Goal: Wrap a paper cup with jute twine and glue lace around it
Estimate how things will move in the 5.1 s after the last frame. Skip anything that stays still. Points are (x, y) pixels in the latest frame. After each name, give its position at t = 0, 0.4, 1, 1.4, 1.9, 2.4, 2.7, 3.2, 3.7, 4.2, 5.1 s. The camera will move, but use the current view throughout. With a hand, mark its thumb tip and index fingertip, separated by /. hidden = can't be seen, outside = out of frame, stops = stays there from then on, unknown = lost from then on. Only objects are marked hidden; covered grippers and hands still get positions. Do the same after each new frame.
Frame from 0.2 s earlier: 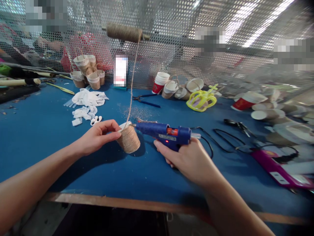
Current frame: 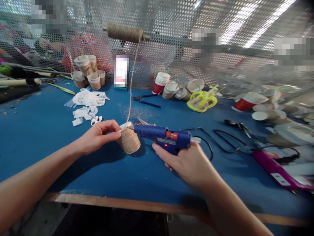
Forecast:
twine-wrapped paper cup: (130, 138) (129, 138) (129, 138) (129, 139) (129, 139) (129, 138) (128, 139) (126, 140) (127, 148) (129, 153) (129, 157)
blue hot glue gun: (164, 138) (165, 132) (165, 132) (165, 134) (164, 138) (164, 130) (167, 119) (162, 116) (162, 118) (162, 121) (162, 121)
jute twine strand: (130, 102) (130, 102) (130, 102) (130, 102) (130, 102) (130, 102) (130, 102) (130, 102) (134, 106) (151, 114) (146, 115)
left hand: (123, 135)/(117, 136) (123, 134)/(117, 136) (122, 134)/(117, 137) (123, 134)/(116, 136) (122, 133)/(117, 136) (122, 134)/(117, 136) (121, 134)/(117, 136) (121, 135)/(116, 137) (122, 140)/(118, 142) (121, 144)/(117, 147) (121, 145)/(120, 146)
right hand: (155, 142)/(165, 154) (154, 141)/(166, 153) (154, 140)/(163, 149) (154, 142)/(165, 151) (153, 144)/(162, 152) (153, 138)/(164, 148) (156, 128)/(161, 132) (158, 117)/(163, 123) (129, 112)/(134, 117) (145, 130)/(151, 132) (140, 137)/(148, 139)

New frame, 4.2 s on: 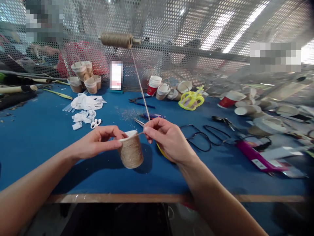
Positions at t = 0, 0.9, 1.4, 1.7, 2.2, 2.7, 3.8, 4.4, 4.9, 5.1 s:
twine-wrapped paper cup: (130, 150) (131, 154) (129, 152) (128, 152) (127, 157) (116, 163) (123, 140) (123, 138) stops
blue hot glue gun: (155, 117) (155, 117) (155, 117) (155, 117) (155, 117) (155, 117) (160, 113) (160, 132) (157, 137) (156, 138)
jute twine strand: (148, 114) (143, 115) (136, 118) (135, 119) (135, 110) (119, 119) (118, 111) stops
left hand: (123, 143)/(119, 146) (123, 143)/(121, 145) (132, 146)/(128, 145) (130, 143)/(127, 146) (128, 151)/(127, 154) (117, 149)/(112, 148) (120, 137)/(118, 140) (120, 133)/(118, 136) stops
right hand: (144, 129)/(148, 131) (140, 135)/(146, 136) (134, 138)/(138, 142) (133, 140)/(135, 142) (135, 100)/(131, 99) (142, 160)/(137, 168) (162, 123)/(161, 120) (148, 143)/(148, 145) (147, 147)/(152, 148) (146, 147)/(153, 149)

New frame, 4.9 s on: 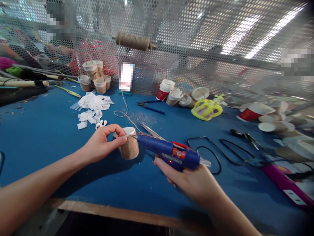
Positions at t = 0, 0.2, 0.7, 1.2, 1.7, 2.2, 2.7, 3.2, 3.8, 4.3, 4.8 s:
right hand: (154, 159)/(160, 161) (154, 159)/(161, 163) (155, 159)/(159, 166) (156, 158)/(158, 165) (157, 160)/(159, 166) (157, 159)/(158, 164) (158, 156)/(162, 163) (158, 156)/(160, 164) (153, 161)/(157, 167) (156, 160)/(160, 167) (158, 156)/(162, 164)

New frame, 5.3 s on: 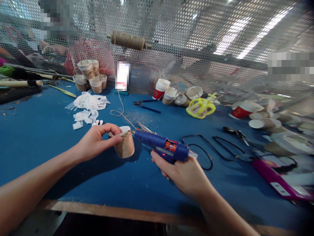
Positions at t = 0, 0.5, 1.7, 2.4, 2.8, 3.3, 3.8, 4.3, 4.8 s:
twine-wrapped paper cup: (124, 143) (124, 144) (122, 142) (122, 154) (122, 157) (122, 157) (122, 157) (124, 161) (123, 169)
blue hot glue gun: (163, 146) (164, 144) (165, 120) (163, 125) stops
jute twine strand: (122, 114) (122, 114) (122, 114) (127, 125) (130, 128) (130, 128) (131, 128) (132, 128) (129, 130)
left hand: (122, 137)/(119, 140) (121, 137)/(118, 139) (119, 135)/(116, 138) (122, 144)/(120, 146) (123, 148)/(120, 150) (124, 148)/(120, 150) (124, 150)/(120, 151) (125, 151)/(121, 152) (123, 154)/(120, 155)
right hand: (153, 152)/(158, 161) (152, 151)/(157, 160) (159, 120)/(159, 121) (138, 141)/(142, 143) (142, 142)/(146, 146) (143, 143)/(144, 151) (143, 146)/(143, 152) (141, 146)/(143, 154) (138, 150)/(132, 150)

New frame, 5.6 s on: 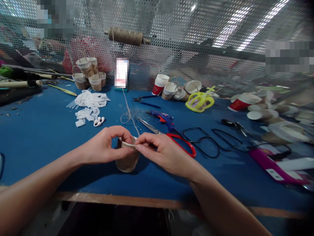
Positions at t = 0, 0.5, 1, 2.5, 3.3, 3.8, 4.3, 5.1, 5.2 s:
twine-wrapped paper cup: (127, 155) (125, 155) (126, 153) (128, 154) (124, 130) (127, 137) (129, 141) (128, 138) (128, 138)
blue hot glue gun: (165, 119) (165, 119) (165, 119) (165, 119) (165, 119) (164, 118) (167, 106) (166, 131) (166, 132)
jute twine strand: (133, 121) (131, 122) (133, 120) (137, 120) (129, 111) stops
left hand: (132, 149)/(130, 147) (131, 144)/(127, 147) (129, 140)/(125, 143) (131, 144)/(128, 146) (122, 128)/(120, 130) (124, 135)/(121, 136) (124, 130)/(119, 131) (125, 130)/(121, 132) (126, 131)/(121, 133)
right hand: (137, 146)/(135, 151) (134, 145)/(130, 143) (138, 138)/(135, 139) (137, 144)/(137, 148) (140, 141)/(133, 142) (169, 117)/(168, 115) (169, 119)/(169, 116) (154, 140)/(156, 145) (154, 141)/(155, 145)

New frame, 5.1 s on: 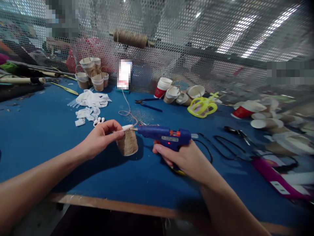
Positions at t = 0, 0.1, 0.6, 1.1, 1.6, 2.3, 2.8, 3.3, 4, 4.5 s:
blue hot glue gun: (167, 136) (167, 137) (166, 143) (169, 142) (168, 142) (168, 141) (168, 141) (165, 145) (166, 142) (168, 139)
right hand: (154, 144)/(156, 149) (154, 145)/(154, 150) (154, 152)/(155, 158) (159, 151)/(158, 159) (158, 150)/(157, 160) (156, 148)/(159, 159) (157, 147)/(160, 158) (153, 152)/(156, 160) (156, 149)/(161, 158) (157, 146)/(162, 156)

